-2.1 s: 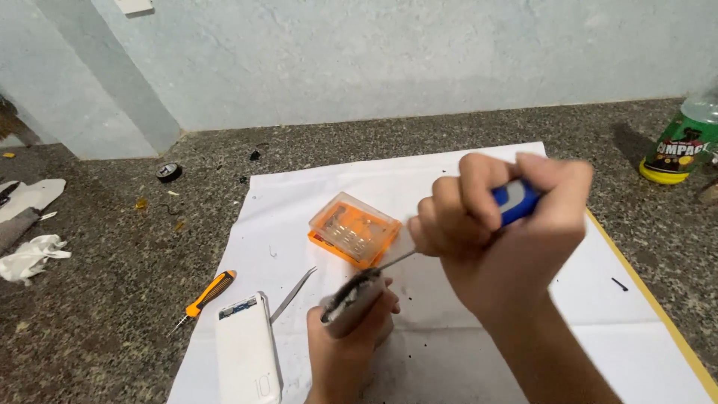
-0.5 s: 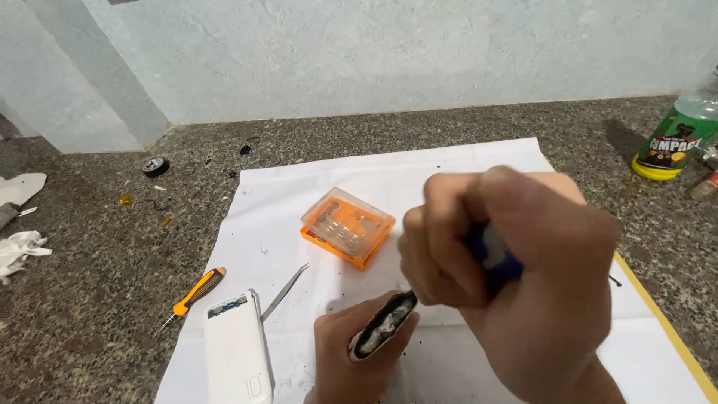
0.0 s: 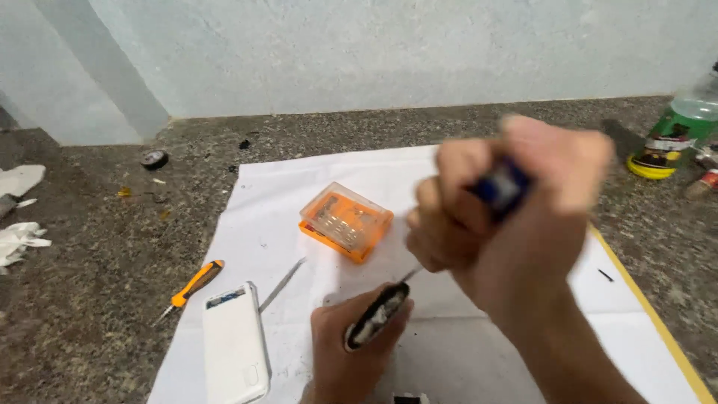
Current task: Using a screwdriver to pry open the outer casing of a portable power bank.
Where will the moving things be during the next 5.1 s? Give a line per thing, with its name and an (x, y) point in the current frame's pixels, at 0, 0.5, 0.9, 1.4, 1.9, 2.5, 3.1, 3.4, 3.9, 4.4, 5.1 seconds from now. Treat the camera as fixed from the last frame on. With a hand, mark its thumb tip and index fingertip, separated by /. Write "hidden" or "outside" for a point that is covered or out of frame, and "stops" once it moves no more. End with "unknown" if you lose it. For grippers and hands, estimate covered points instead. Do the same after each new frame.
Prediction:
blue and gray screwdriver: (496, 192) (362, 146) (360, 149) (358, 153) (386, 243) (508, 187) (558, 189) (590, 195) (513, 200) (512, 201) (527, 221)
power bank with an open black end: (377, 316) (350, 295) (342, 293) (346, 290) (342, 289) (353, 297) (378, 320) (377, 319) (377, 317) (380, 328) (371, 326)
left hand: (408, 307)/(402, 310) (386, 284)/(386, 303) (377, 286)/(374, 311) (379, 279)/(382, 298) (378, 278)/(379, 300) (385, 287)/(381, 304) (406, 308)/(399, 301) (405, 306)/(398, 307) (406, 306)/(397, 301) (394, 313)/(394, 292) (382, 308)/(362, 289)
right hand: (497, 129)/(492, 213) (366, 73)/(378, 159) (251, 126)/(304, 199) (353, 90)/(363, 173) (382, 190)/(391, 260) (517, 146)/(505, 196) (570, 110)/(545, 205) (609, 111)/(564, 216) (516, 123)/(503, 218) (514, 116)/(497, 217) (554, 132)/(498, 242)

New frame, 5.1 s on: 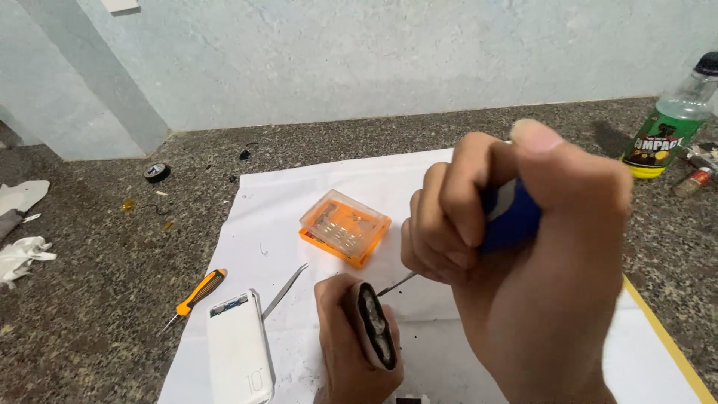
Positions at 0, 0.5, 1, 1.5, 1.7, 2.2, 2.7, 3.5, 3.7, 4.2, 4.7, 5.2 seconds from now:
blue and gray screwdriver: (505, 218) (477, 219) (455, 228) (439, 239) (437, 241) (426, 249) (425, 248) (438, 252) (425, 250) (420, 233) (462, 254) (428, 215)
power bank with an open black end: (374, 327) (380, 330) (369, 327) (364, 330) (367, 332) (365, 329) (360, 327) (361, 330) (360, 328) (360, 326) (396, 349) (379, 323)
left hand: (384, 309)/(364, 290) (384, 307)/(376, 291) (377, 308)/(369, 290) (378, 306)/(369, 293) (379, 308)/(371, 293) (379, 306)/(370, 291) (375, 307)/(370, 291) (375, 306)/(368, 290) (376, 304)/(370, 293) (380, 306)/(374, 291) (423, 344)/(433, 334) (420, 315)/(419, 331)
right hand: (522, 139)/(482, 238) (493, 147)/(466, 239) (476, 153)/(437, 240) (453, 162)/(420, 246) (453, 159)/(420, 245) (438, 166)/(403, 253) (435, 169)/(398, 256) (432, 168)/(398, 251) (434, 166)/(400, 244) (449, 164)/(395, 235) (466, 168)/(443, 238) (432, 147)/(443, 201)

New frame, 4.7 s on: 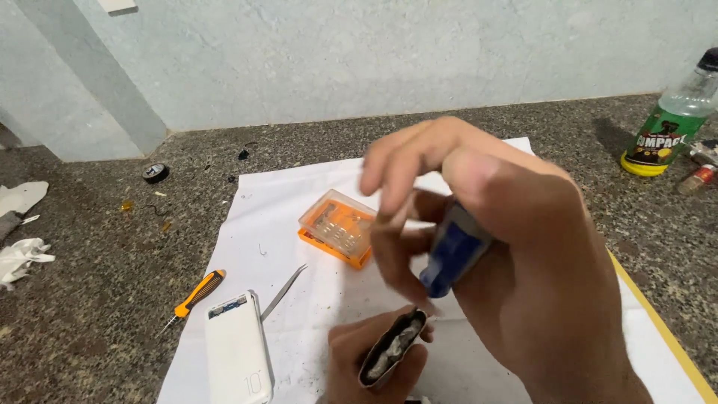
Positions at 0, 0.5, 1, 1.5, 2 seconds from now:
blue and gray screwdriver: (454, 251) (421, 211) (391, 208) (356, 204) (439, 247)
power bank with an open black end: (393, 348) (376, 322) (374, 322) (378, 318) (369, 308)
left hand: (419, 343)/(430, 333) (417, 314)/(416, 329) (411, 318)/(398, 341) (414, 314)/(403, 344) (408, 304)/(410, 299)
right hand: (458, 163)/(436, 236) (425, 142)/(436, 197) (345, 132)/(372, 212) (354, 136)/(368, 228) (440, 182)/(437, 263)

